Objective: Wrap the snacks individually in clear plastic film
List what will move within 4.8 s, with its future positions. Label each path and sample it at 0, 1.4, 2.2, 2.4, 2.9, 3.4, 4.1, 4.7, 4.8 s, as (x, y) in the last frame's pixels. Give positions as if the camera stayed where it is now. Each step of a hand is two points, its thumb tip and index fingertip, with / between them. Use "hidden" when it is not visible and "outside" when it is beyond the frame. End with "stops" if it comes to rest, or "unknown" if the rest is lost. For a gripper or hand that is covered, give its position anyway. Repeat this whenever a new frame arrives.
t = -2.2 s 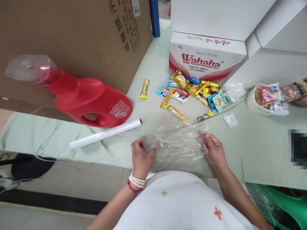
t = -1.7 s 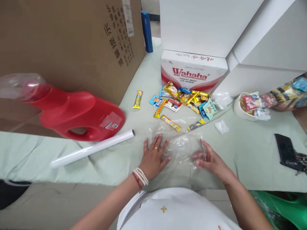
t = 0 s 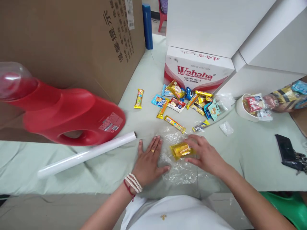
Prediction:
clear plastic film sheet: (180, 163) (191, 170) (183, 160) (183, 162) (181, 145) (188, 146) (180, 150) (193, 154) (191, 154)
golden-yellow snack packet: (181, 150) (191, 135) (185, 151) (185, 151) (185, 151) (184, 151) (181, 150) (189, 152) (189, 152)
left hand: (168, 166)/(163, 141) (168, 159)/(170, 146) (156, 165)/(162, 152) (153, 180)/(166, 162) (156, 143)/(153, 147) (163, 151)/(180, 148) (159, 154)/(168, 153) (175, 155)/(186, 150) (176, 155)/(187, 150)
right hand: (186, 156)/(183, 140) (188, 139)/(189, 131) (204, 176)/(198, 173) (206, 168)/(201, 168) (200, 139)/(199, 139) (186, 130)/(182, 128) (187, 164)/(184, 165) (214, 152)/(208, 149) (208, 149)/(207, 144)

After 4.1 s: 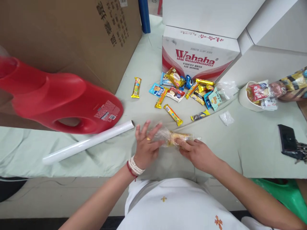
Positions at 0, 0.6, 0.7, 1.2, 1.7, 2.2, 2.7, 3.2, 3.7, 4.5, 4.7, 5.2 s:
clear plastic film sheet: (177, 137) (190, 142) (188, 142) (177, 143) (179, 142) (186, 136) (209, 138) (246, 112) stops
golden-yellow snack packet: (178, 138) (187, 141) (187, 140) (176, 142) (179, 141) (186, 136) (209, 137) (246, 113) stops
clear plastic film sheet: (226, 118) (226, 118) (226, 118) (226, 118) (226, 118) (226, 118) (226, 118) (226, 118) (227, 118) (180, 141) (177, 139) (182, 135)
left hand: (157, 142)/(166, 141) (173, 143)/(185, 139) (174, 144)/(185, 139) (174, 147)/(175, 138) (175, 144)/(178, 149) (184, 149)/(188, 137) (206, 136)/(204, 136) (182, 141)/(181, 140) (158, 153)/(157, 151) (179, 144)/(177, 145) (172, 142)/(170, 143) (166, 143)/(164, 142)
right hand: (185, 152)/(182, 153) (212, 140)/(207, 138) (206, 138)/(206, 133) (183, 140)/(179, 140) (181, 146)/(174, 141) (203, 134)/(199, 130) (210, 144)/(207, 134) (252, 109)/(251, 111) (225, 124)/(224, 124) (178, 150)/(182, 150) (184, 145)/(187, 146) (199, 138)/(201, 140)

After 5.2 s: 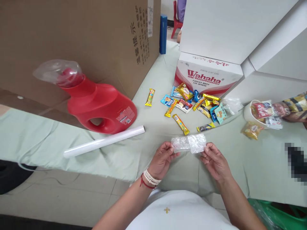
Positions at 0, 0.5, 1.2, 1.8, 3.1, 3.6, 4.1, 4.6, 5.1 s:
clear plastic film sheet: (189, 143) (181, 148) (189, 148) (189, 145) (187, 141) (187, 154) (189, 151) (192, 151) (189, 157)
left hand: (175, 148)/(172, 148) (169, 147)/(167, 148) (170, 141)/(168, 145) (169, 145)/(171, 150) (177, 154)/(179, 156) (170, 154)/(171, 148) (180, 145)/(179, 149) (176, 150)/(175, 154) (181, 146)/(181, 146)
right hand: (205, 148)/(207, 150) (193, 148)/(193, 148) (210, 146)/(211, 145) (211, 139)/(213, 136) (180, 154)/(180, 155) (189, 156)/(191, 159) (197, 158)/(199, 163) (195, 146)/(195, 151) (195, 153)/(194, 159)

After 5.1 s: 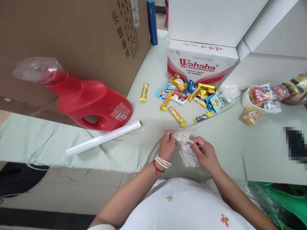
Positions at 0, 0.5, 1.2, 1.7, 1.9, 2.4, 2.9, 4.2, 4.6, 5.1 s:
clear plastic film sheet: (186, 147) (187, 149) (178, 148) (177, 147) (183, 152) (178, 141) (178, 141) (178, 136) (178, 134) (181, 130)
left hand: (177, 137)/(178, 137) (177, 135)/(178, 145) (173, 132)/(171, 139) (164, 130)/(173, 133) (171, 136)/(180, 135) (162, 131)/(172, 128) (163, 130)/(172, 127) (161, 123)/(166, 122) (161, 123)/(168, 131) (158, 121)/(164, 129)
right hand: (191, 143)/(191, 148) (192, 137)/(191, 141) (182, 149)/(182, 147) (184, 139)/(184, 141) (187, 135)/(188, 134) (191, 134)/(191, 135) (183, 136)/(185, 139) (194, 137)/(194, 145) (195, 135)/(196, 144) (207, 133)/(206, 141)

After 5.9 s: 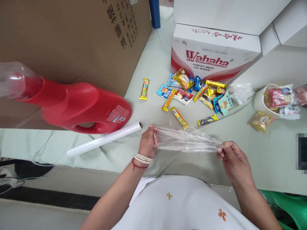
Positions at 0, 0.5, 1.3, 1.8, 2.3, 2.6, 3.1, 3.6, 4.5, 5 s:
clear plastic film sheet: (186, 139) (185, 152) (191, 141) (186, 141) (192, 143) (194, 141) (191, 150) (187, 158) (187, 158) (184, 157)
red and white snack packet: (183, 96) (183, 96) (183, 96) (183, 96) (183, 96) (183, 96) (183, 96) (182, 93) (185, 150) (183, 150)
left hand: (152, 122)/(159, 132) (154, 129)/(163, 128) (166, 154)/(169, 136) (162, 150)/(166, 145) (163, 160)/(160, 166) (163, 156)/(166, 155) (173, 143)/(173, 129) (176, 146)/(173, 130) (170, 145)/(169, 131) (164, 185)/(168, 174)
right hand: (224, 145)/(221, 151) (203, 134)/(201, 136) (212, 121)/(211, 125) (193, 146)/(190, 140) (183, 154)/(175, 142) (183, 155)/(172, 147) (197, 173)/(190, 165) (189, 98)/(185, 91) (190, 146)/(183, 139) (207, 176)/(204, 175)

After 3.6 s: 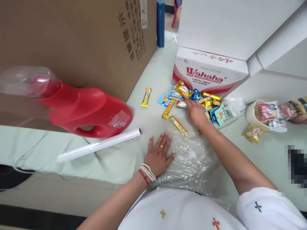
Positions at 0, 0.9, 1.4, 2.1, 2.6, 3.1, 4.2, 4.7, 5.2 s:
clear plastic film sheet: (188, 161) (188, 161) (182, 167) (179, 150) (174, 151) (177, 158) (184, 155) (195, 157) (200, 161)
red and white snack packet: (182, 104) (183, 161) (182, 160) (182, 160) (183, 158) (180, 158) (179, 154) (195, 156) (200, 161)
left hand: (175, 156)/(172, 139) (169, 154)/(168, 139) (161, 199)/(166, 186) (153, 153)/(156, 147) (179, 161)/(184, 156) (158, 157)/(162, 152) (178, 153)/(172, 143) (196, 179)/(203, 159) (191, 169)/(202, 165)
right hand: (188, 109)/(185, 102) (189, 156)/(182, 149) (206, 189)/(203, 188) (196, 139)/(195, 128) (192, 158)/(188, 157) (188, 170)/(182, 172) (194, 154)/(194, 156) (202, 163)/(198, 154) (214, 159)/(211, 152)

